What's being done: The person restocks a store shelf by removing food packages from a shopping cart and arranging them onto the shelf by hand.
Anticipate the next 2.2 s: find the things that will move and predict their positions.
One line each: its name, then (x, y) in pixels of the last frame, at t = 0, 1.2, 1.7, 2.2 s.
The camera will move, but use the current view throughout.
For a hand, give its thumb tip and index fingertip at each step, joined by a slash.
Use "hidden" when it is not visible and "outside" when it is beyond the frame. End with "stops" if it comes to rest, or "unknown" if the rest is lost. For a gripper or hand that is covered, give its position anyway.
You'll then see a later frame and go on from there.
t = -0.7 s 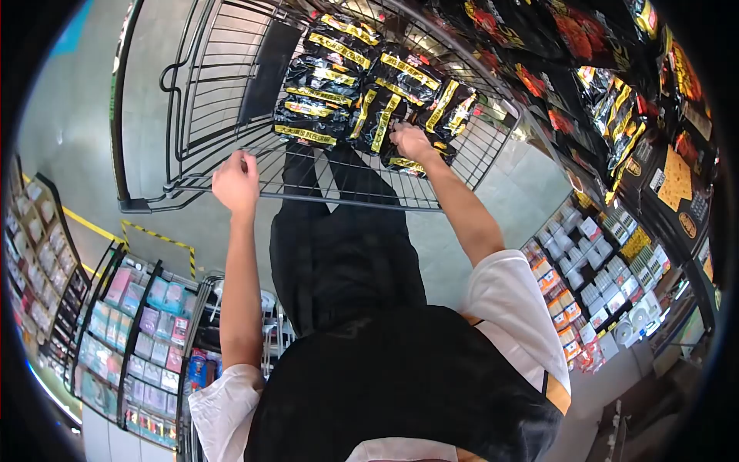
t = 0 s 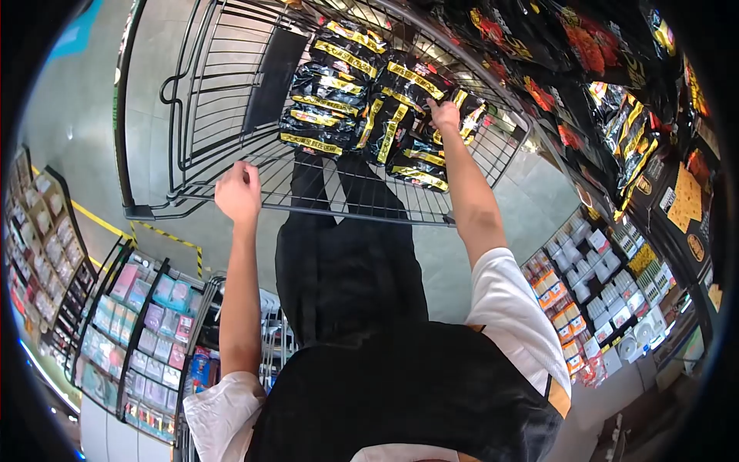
black noodle multipack with yellow tape: (412, 83) (439, 240) (398, 272) (479, 283)
left hand: (248, 164)/(248, 171) (361, 151)/(393, 161) (382, 197)/(401, 196) (434, 224)/(441, 225)
right hand: (427, 100)/(436, 114) (481, 348)/(491, 318) (434, 344)/(431, 333) (510, 350)/(500, 340)

